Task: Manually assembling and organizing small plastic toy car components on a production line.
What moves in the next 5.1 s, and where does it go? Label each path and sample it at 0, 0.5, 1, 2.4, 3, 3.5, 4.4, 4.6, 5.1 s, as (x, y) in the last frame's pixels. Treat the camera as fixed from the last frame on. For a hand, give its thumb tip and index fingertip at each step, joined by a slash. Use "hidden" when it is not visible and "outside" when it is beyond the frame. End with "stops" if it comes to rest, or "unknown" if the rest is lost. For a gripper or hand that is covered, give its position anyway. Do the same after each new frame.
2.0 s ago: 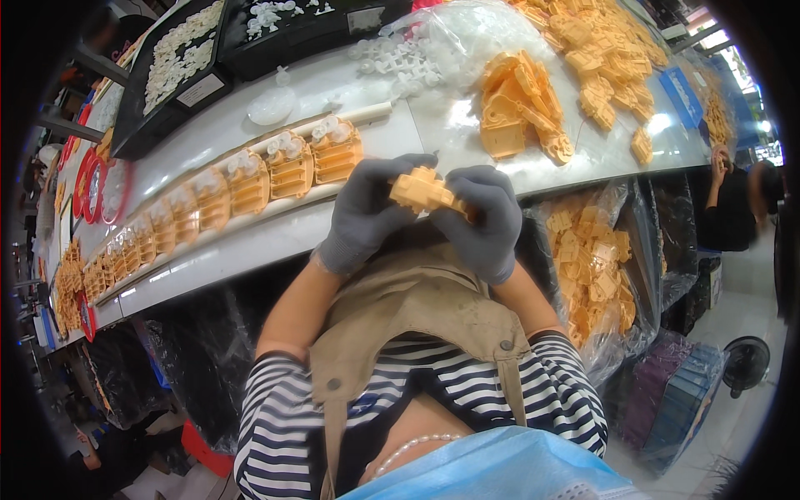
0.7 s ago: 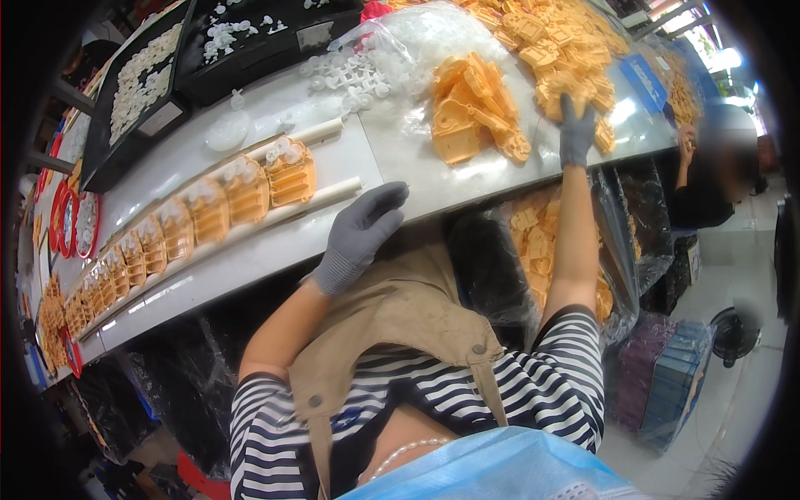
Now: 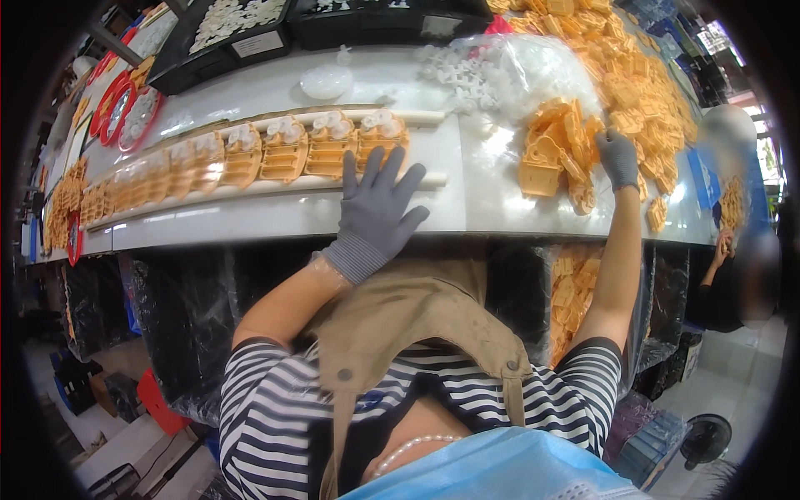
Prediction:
orange toy base with white gears: (381, 140) (401, 145) (404, 152) (436, 207) (435, 205) (443, 210) (462, 204) (552, 179) (638, 150)
orange toy car cover: hidden (462, 142) (411, 136) (438, 194) (439, 190) (445, 199) (459, 193) (552, 169) (639, 144)
left hand: (422, 208)/(421, 169) (409, 192)/(408, 153) (390, 141)/(383, 113) (430, 219)/(428, 162) (431, 218)/(429, 161) (427, 225)/(440, 159) (449, 211)/(452, 169) (453, 202)/(445, 141) (365, 189)/(341, 151)
right hand: (597, 130)/(603, 136) (484, 128)/(485, 116) (430, 134)/(437, 123) (445, 227)/(467, 172) (427, 225)/(477, 175) (440, 227)/(473, 180) (452, 228)/(484, 180) (549, 183)/(575, 168) (637, 143)/(649, 153)

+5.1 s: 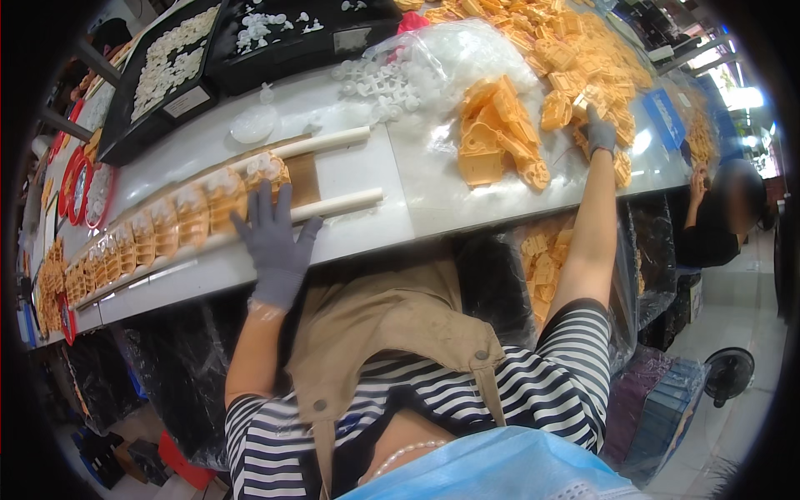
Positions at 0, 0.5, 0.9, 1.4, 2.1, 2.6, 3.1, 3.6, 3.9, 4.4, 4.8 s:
orange toy base with white gears: (266, 179) (321, 159) (326, 168) (316, 173) (339, 169) (362, 200) (383, 241) (359, 220) (370, 237) (383, 233) (403, 208)
orange toy car cover: hidden hidden (557, 109) (343, 163) (346, 157) (364, 188) (391, 228) (368, 204) (378, 221) (386, 221) (402, 194)
left hand: (313, 218)/(281, 187) (364, 215)/(341, 174) (351, 216)/(331, 174) (284, 164)/(294, 150) (344, 142)/(340, 138) (370, 189)/(360, 160) (406, 247)/(397, 197) (353, 229)/(338, 162) (364, 235)/(366, 196) (377, 237)/(376, 206) (372, 221)/(371, 157)
right hand: (590, 104)/(605, 110) (522, 115)/(533, 120) (560, 108)/(572, 110) (371, 163)/(373, 168) (368, 161)/(366, 156) (387, 171)/(387, 147) (425, 188)/(410, 195) (469, 223)/(431, 144) (386, 246)/(397, 189) (388, 241)/(398, 207) (415, 215)/(428, 170)

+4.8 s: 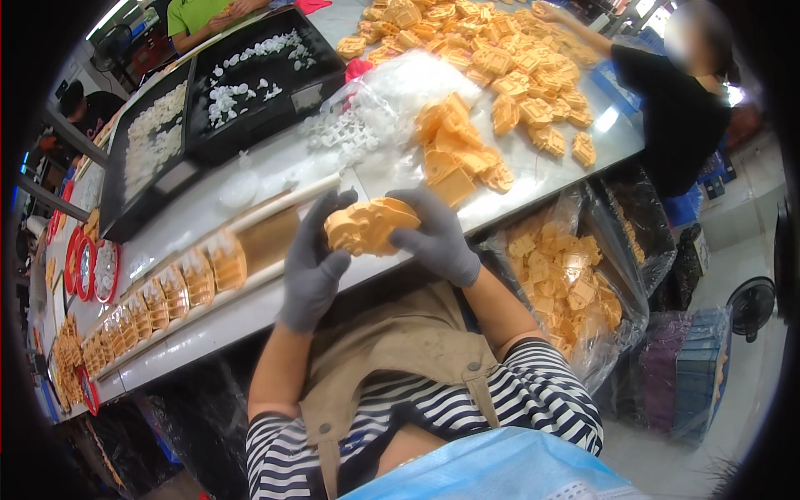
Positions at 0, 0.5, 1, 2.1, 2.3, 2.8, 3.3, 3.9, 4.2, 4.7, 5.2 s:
orange toy base with white gears: (371, 232) (451, 162) (525, 94) hidden hidden hidden hidden hidden hidden hidden hidden
orange toy car cover: (370, 222) (449, 152) (523, 88) hidden hidden hidden hidden hidden hidden hidden hidden
orange toy base with white gears: (226, 261) (226, 261) (212, 273) (285, 221) (286, 226) (285, 228) (284, 227) (287, 229) (290, 226) (288, 231) (298, 224)
orange toy car cover: hidden hidden hidden hidden hidden (442, 154) (437, 149) (383, 175) (324, 204) (291, 222) (299, 213)
left hand: (347, 249)/(337, 197) (325, 231)/(295, 196) (259, 262)/(229, 244) (327, 254)/(300, 221) (314, 251)/(289, 221) (278, 239)/(264, 217) (265, 232)/(260, 215) (259, 230)/(257, 212) (256, 223)/(258, 207) (256, 214)/(267, 210) (288, 208)/(292, 196)
right hand: (387, 238)/(388, 198) (477, 147)/(473, 137) (549, 96)/(555, 93) (424, 192)/(433, 162) (427, 185)/(434, 162) (445, 168)/(446, 157) (450, 155)/(447, 146) (394, 189)/(387, 186) (341, 211)/(347, 218) (305, 223)/(318, 228) (313, 215)/(318, 215)

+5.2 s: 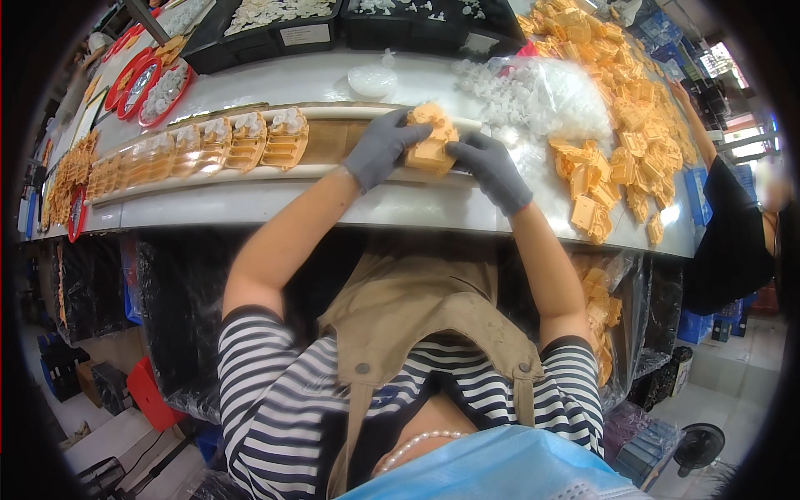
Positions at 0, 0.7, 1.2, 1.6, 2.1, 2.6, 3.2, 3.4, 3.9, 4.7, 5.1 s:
orange toy base with white gears: (428, 145) (465, 186) (493, 207) (477, 183) (485, 209) (487, 206) (494, 206) (496, 197) (616, 123) hidden hidden
orange toy car cover: (431, 136) (461, 179) (490, 201) (478, 174) (488, 201) (489, 197) (496, 198) (500, 188) (617, 118) hidden hidden
left hand: (429, 126)/(427, 117) (465, 182)/(458, 150) (496, 226)/(497, 179) (465, 173)/(461, 129) (469, 198)/(481, 167) (487, 216)/(489, 182) (499, 218)/(501, 189) (497, 207)/(492, 144) (454, 184)/(445, 134) (167, 139)/(139, 154) (184, 145)/(156, 151)
right hand: (448, 146)/(447, 149) (499, 160)/(499, 142) (528, 165)/(509, 180) (530, 211)/(510, 154) (482, 219)/(501, 184) (485, 214)/(500, 187) (490, 214)/(514, 184) (490, 212)/(511, 177) (609, 133)/(607, 136) (649, 173)/(661, 166) (628, 209)/(628, 196)

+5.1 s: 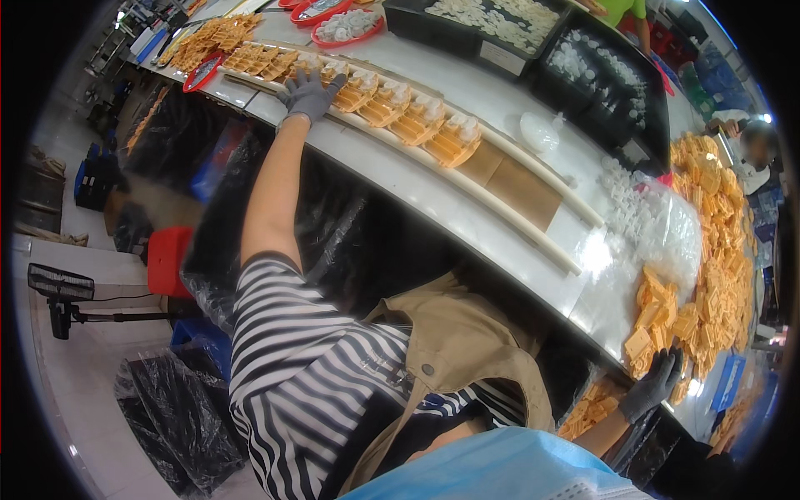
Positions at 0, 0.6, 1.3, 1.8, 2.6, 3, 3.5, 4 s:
orange toy base with white gears: (454, 141) (483, 160) (501, 172) (513, 186) (520, 192) (523, 188) (551, 205) (551, 205)
orange toy car cover: hidden hidden hidden (640, 337) (635, 336) (647, 363) (569, 274) (580, 269)
orange toy base with white gears: (418, 121) (446, 136) (463, 147) (475, 161) (485, 167) (488, 162) (516, 179) (516, 179)
orange toy base with white gears: (385, 104) (411, 116) (427, 127) (439, 138) (450, 144) (456, 139) (480, 154) (480, 154)
orange toy base with white gears: (355, 91) (378, 102) (392, 110) (407, 119) (419, 125) (426, 120) (443, 133) (443, 133)
orange toy base with white gears: (330, 80) (349, 90) (362, 95) (380, 105) (394, 110) (403, 104) (408, 114) (408, 114)
orange toy base with white gears: (308, 71) (321, 79) (335, 82) (354, 93) (368, 94) (380, 88) (373, 97) (373, 97)
left hand: (344, 79)/(314, 67) (327, 60)/(298, 55) (354, 84)/(338, 67) (364, 92)/(352, 72) (372, 92)/(356, 69) (381, 84)/(363, 58) (570, 285)/(603, 270) (567, 277)/(565, 272)
right hand: (672, 359)/(677, 349) (657, 364)/(663, 352) (648, 337)/(654, 326) (643, 359)/(650, 349) (632, 360)/(648, 347) (656, 363)/(662, 360) (582, 301)/(595, 292) (589, 287)/(591, 272)

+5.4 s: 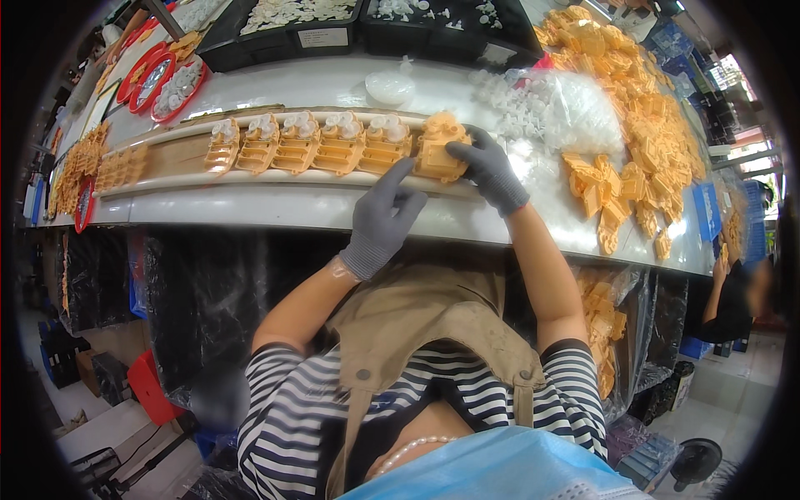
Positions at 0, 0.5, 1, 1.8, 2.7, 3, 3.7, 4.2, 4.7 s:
orange toy base with white gears: (439, 155) (470, 181) (469, 188) (471, 222) (458, 192) (461, 212) (473, 230) (475, 241) (481, 220)
orange toy car cover: (442, 145) (470, 170) (466, 178) (476, 208) (458, 182) (459, 202) (467, 221) (468, 234) (471, 212)
left hand: (423, 201)/(408, 162) (456, 164)/(472, 156) (467, 180)/(457, 158) (482, 205)/(471, 174) (457, 211)/(442, 165) (456, 231)/(451, 195) (468, 242)/(468, 200) (469, 250)/(476, 220) (470, 221)/(464, 194)
right hand: (450, 142)/(456, 131) (487, 177)/(484, 149) (471, 200)/(495, 167) (494, 155)/(489, 169) (451, 217)/(474, 168) (453, 242)/(484, 186) (476, 240)/(482, 213) (460, 248)/(488, 216) (474, 228)/(496, 195)

